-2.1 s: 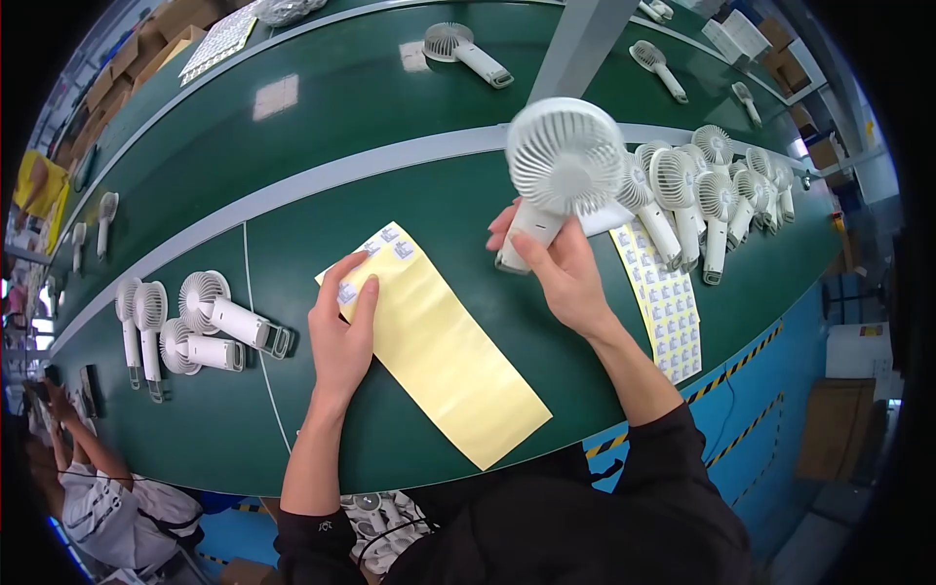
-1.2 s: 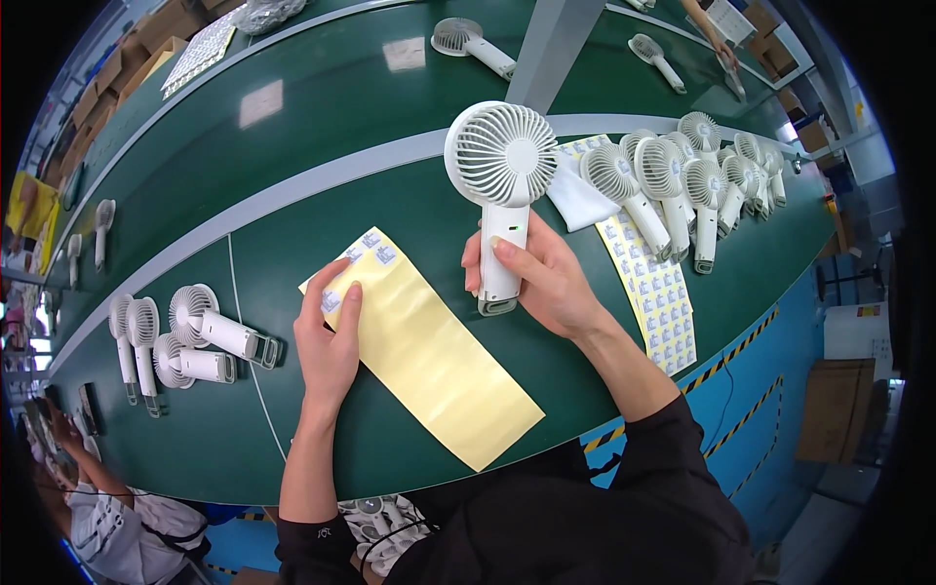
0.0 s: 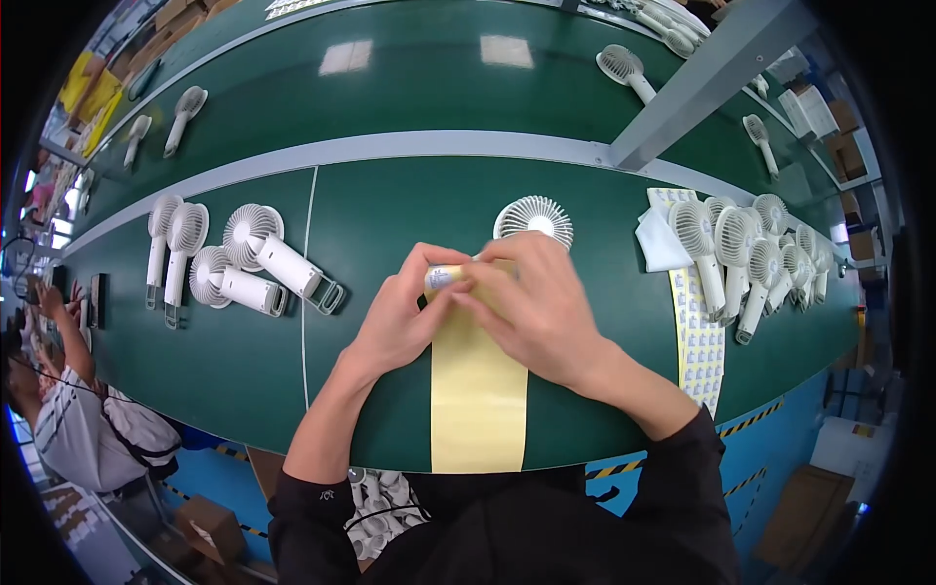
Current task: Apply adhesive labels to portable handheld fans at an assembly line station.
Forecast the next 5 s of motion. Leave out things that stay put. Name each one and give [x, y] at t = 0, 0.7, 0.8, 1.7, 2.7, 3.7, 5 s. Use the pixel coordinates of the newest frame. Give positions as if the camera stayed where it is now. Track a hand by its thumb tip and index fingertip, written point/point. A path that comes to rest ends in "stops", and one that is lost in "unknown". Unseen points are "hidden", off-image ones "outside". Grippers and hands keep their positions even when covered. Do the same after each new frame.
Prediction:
yellow label backing sheet: [478, 373] [494, 345] [492, 344] [495, 328] [490, 351] [484, 344] [470, 338]
white handheld fan: [534, 241] [534, 241] [534, 241] [527, 250] [622, 57] stops
white handheld fan: [278, 254] [278, 254] [278, 254] [278, 254] [329, 172] [595, 170] [560, 221]
small round label: [442, 276] [536, 227] [534, 227] [529, 227] hidden hidden hidden
left hand: [461, 288]/[455, 254] [455, 276]/[442, 248] [454, 278]/[440, 251] [455, 258]/[437, 237] [455, 255]/[438, 237] [441, 256]/[429, 237] [436, 253]/[433, 221]
right hand: [478, 291]/[480, 269] [543, 225]/[549, 220] [541, 225]/[547, 220] [550, 292]/[540, 193] [345, 213]/[350, 186] [565, 218]/[567, 174] [554, 241]/[547, 232]

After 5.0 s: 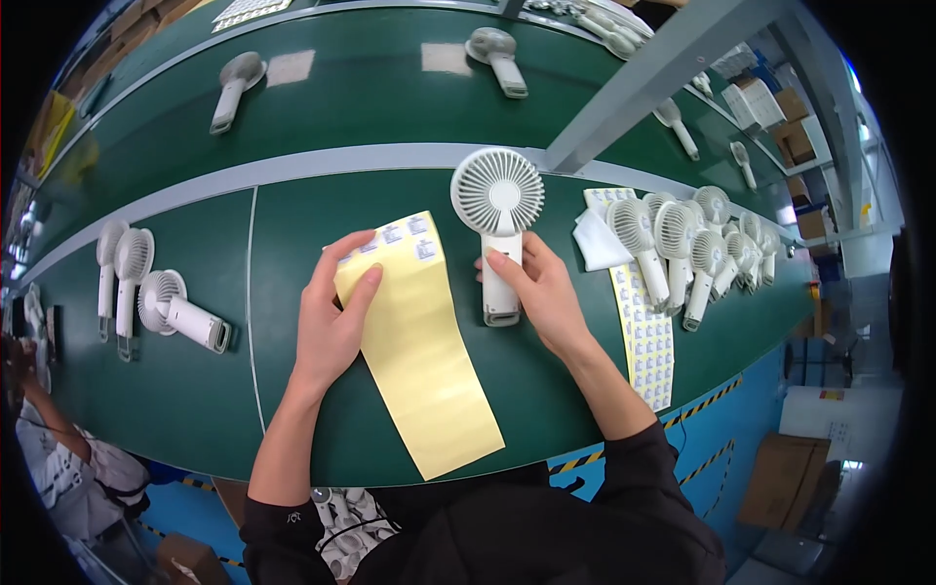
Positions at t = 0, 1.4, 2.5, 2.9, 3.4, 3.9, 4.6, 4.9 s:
white handheld fan: [500, 231] [480, 262] [480, 262] [484, 260] [460, 145] [387, 61] [563, 95] [563, 95]
white handheld fan: [235, 88] [235, 88] [235, 88] [235, 88] [235, 88] [235, 88] [490, 194] [534, 246]
left hand: [379, 270]/[375, 237] [385, 277]/[378, 265] [388, 279]/[381, 264] [390, 276]/[383, 261] [390, 271]/[382, 254] [408, 265]/[399, 250] [391, 272]/[381, 253] [397, 279]/[388, 259]
right hand: [495, 251]/[488, 242] [474, 221]/[477, 215] [474, 229]/[472, 223] [474, 226]/[469, 207] [443, 144]/[483, 98] [370, 76]/[397, 74] [497, 212]/[484, 208] [528, 261]/[507, 262]

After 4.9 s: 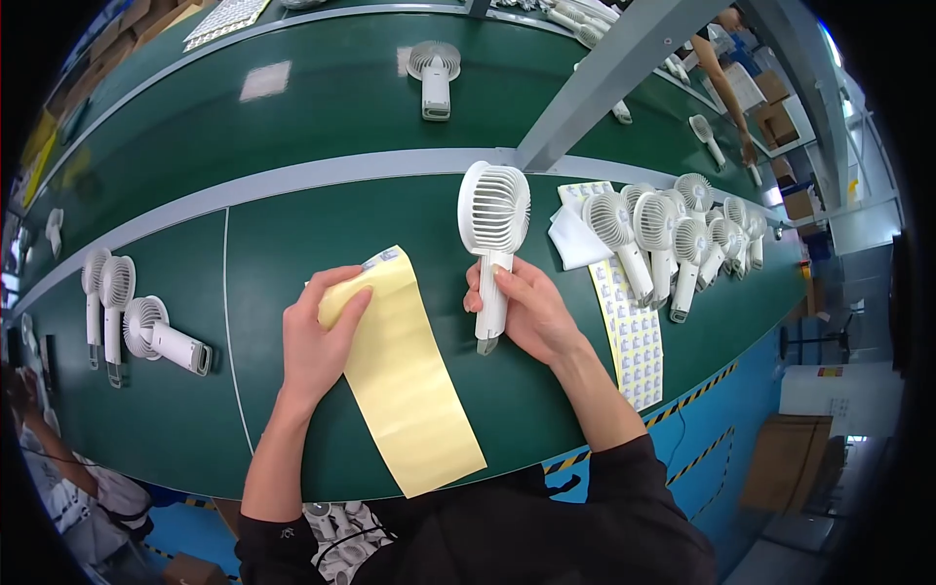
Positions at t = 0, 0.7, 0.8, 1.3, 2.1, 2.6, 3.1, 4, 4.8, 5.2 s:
yellow label backing sheet: [404, 377] [484, 346] [484, 346] [484, 346] [392, 350] [400, 365] [398, 370] [402, 401] [408, 406] [408, 395]
white handheld fan: [494, 252] [386, 333] [381, 334] [385, 326] [444, 281] [467, 271] [496, 253] [461, 288] stops
small round label: hidden hidden hidden hidden hidden hidden hidden [376, 300] [399, 284] [472, 253]
left hand: [367, 293]/[357, 273] [428, 349]/[409, 290] [423, 346]/[405, 290] [418, 352]/[408, 308] [311, 275]/[312, 252] [350, 291]/[345, 266] [359, 290]/[357, 268] [390, 329]/[381, 261] [409, 347]/[403, 294] [398, 333]/[395, 275]
right hand: [498, 265]/[478, 267] [409, 388]/[398, 377] [407, 382]/[398, 378] [389, 380]/[386, 331] [437, 322]/[450, 308] [471, 292]/[473, 295] [537, 258]/[494, 275] [415, 307]/[412, 279] [414, 291]/[409, 274] [481, 252]/[483, 246]

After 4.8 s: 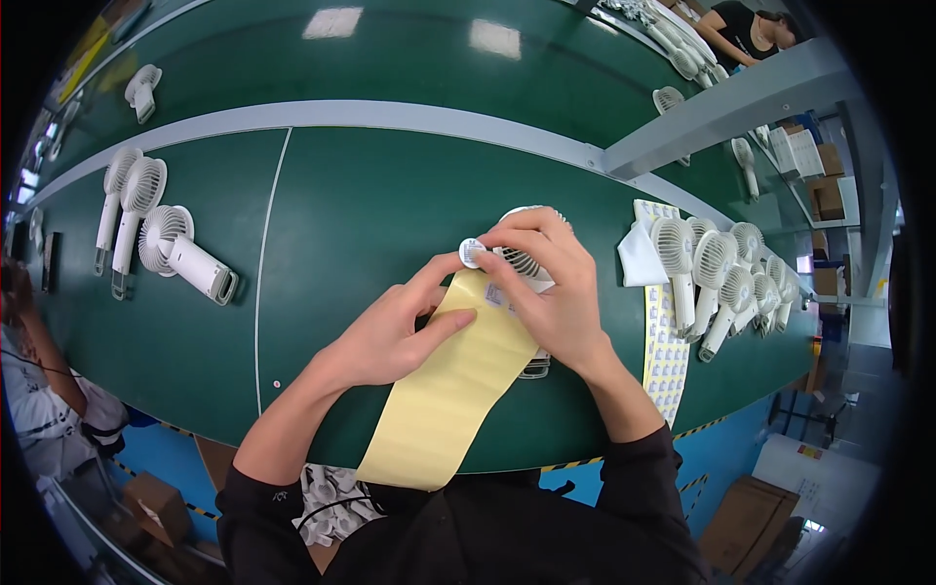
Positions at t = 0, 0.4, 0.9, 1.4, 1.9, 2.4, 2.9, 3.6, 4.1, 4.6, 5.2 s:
yellow label backing sheet: [446, 383] [450, 372] [452, 371] [452, 368] [451, 369] [459, 371] [440, 345] [432, 384] [430, 345] [529, 340] [529, 340]
white handheld fan: [529, 271] [529, 271] [529, 271] [529, 271] [529, 271] [529, 271] [530, 111] [569, 50] stops
white handheld fan: [143, 91] [143, 91] [143, 91] [143, 91] [143, 91] [143, 91] [143, 91] [178, 63] hidden [472, 276] [459, 304]
small round label: [472, 253] [546, 241] [534, 239] [533, 239] [531, 242] [541, 238] hidden hidden hidden hidden hidden
left hand: [462, 321]/[466, 264] [454, 304]/[465, 242] [445, 299]/[451, 242] [447, 297]/[451, 241] [446, 300]/[450, 245] [449, 295]/[456, 237] [414, 241]/[436, 227] [438, 237]/[448, 228] [422, 232]/[439, 216] [466, 298]/[465, 237] [468, 316]/[463, 248]
right hand: [487, 264]/[489, 245] [557, 242]/[560, 237] [544, 242]/[551, 239] [542, 240]/[551, 239] [539, 243]/[550, 241] [558, 231]/[574, 203] [520, 116]/[545, 77] [243, 72]/[262, 55] [301, 74]/[313, 87] [468, 315]/[450, 283] [434, 354]/[415, 321]

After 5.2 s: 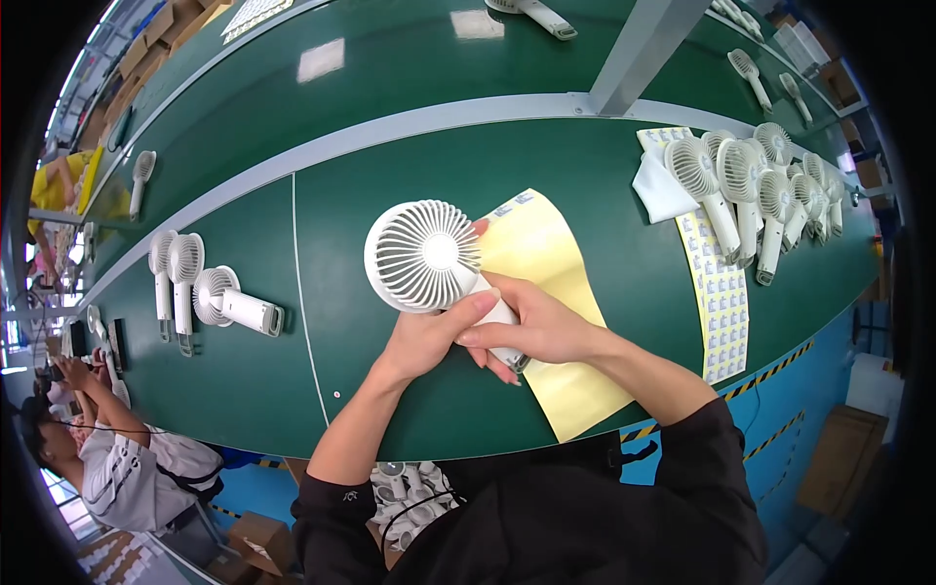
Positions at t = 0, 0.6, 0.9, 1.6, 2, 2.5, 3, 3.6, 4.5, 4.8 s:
yellow label backing sheet: [556, 300] [556, 300] [495, 330] [495, 311] [492, 323] [488, 355] [490, 345] [488, 337] stops
white handheld fan: [450, 281] [454, 263] [496, 221] [558, 216] [559, 224] [526, 206] [526, 206] [552, 225] [562, 227] [562, 227]
small round label: hidden [501, 219] [489, 217] [463, 212] [448, 210] [482, 252] [480, 239] [511, 165] [560, 189] [558, 192]
left hand: [486, 291]/[475, 230] [470, 301]/[473, 257] [410, 238]/[424, 223] [430, 241]/[432, 218] [454, 255]/[444, 210] [477, 283]/[474, 218] [484, 283]/[480, 234] [475, 284]/[481, 237] [468, 285]/[472, 238] [468, 286]/[472, 240]
right hand: [465, 335]/[445, 309] [460, 333]/[469, 280] [505, 268]/[502, 246] [560, 248]/[555, 238] [579, 245]/[594, 214] [497, 261]/[489, 241] [504, 235]/[498, 216] [529, 215]/[521, 170] [568, 192]/[572, 187] [571, 194]/[574, 191]

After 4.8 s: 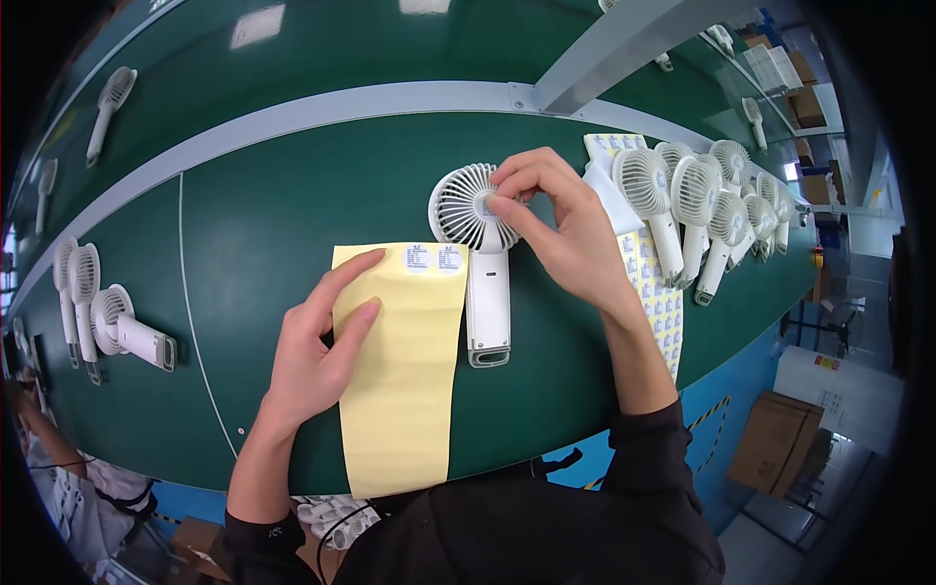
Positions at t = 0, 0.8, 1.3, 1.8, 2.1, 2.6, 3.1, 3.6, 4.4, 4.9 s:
yellow label backing sheet: [401, 371] [399, 371] [387, 368] [387, 341] [393, 336] [394, 349] [388, 339] [476, 347] [476, 347] [417, 368]
white handheld fan: [484, 252] [484, 252] [484, 252] [457, 7] outside outside outside outside hidden hidden
white handheld fan: [111, 108] [111, 108] [111, 108] [111, 108] [111, 108] [119, 82] [163, 143] [372, 322] [365, 324] [398, 291]
left hand: [371, 312]/[375, 257] [370, 310]/[373, 256] [352, 289]/[355, 243] [321, 252]/[331, 230] [337, 241]/[349, 219] [348, 245]/[361, 225] [329, 257]/[349, 225] [406, 341]/[405, 281] [404, 357]/[393, 310] [298, 283]/[319, 246]
right hand: [499, 207]/[504, 203] [491, 209]/[504, 204] [483, 209]/[517, 146] outside [207, 38]/[232, 34] [165, 81]/[184, 62] [326, 134]/[316, 141] [401, 362]/[388, 331] [381, 387]/[364, 328] [392, 353]/[400, 319]

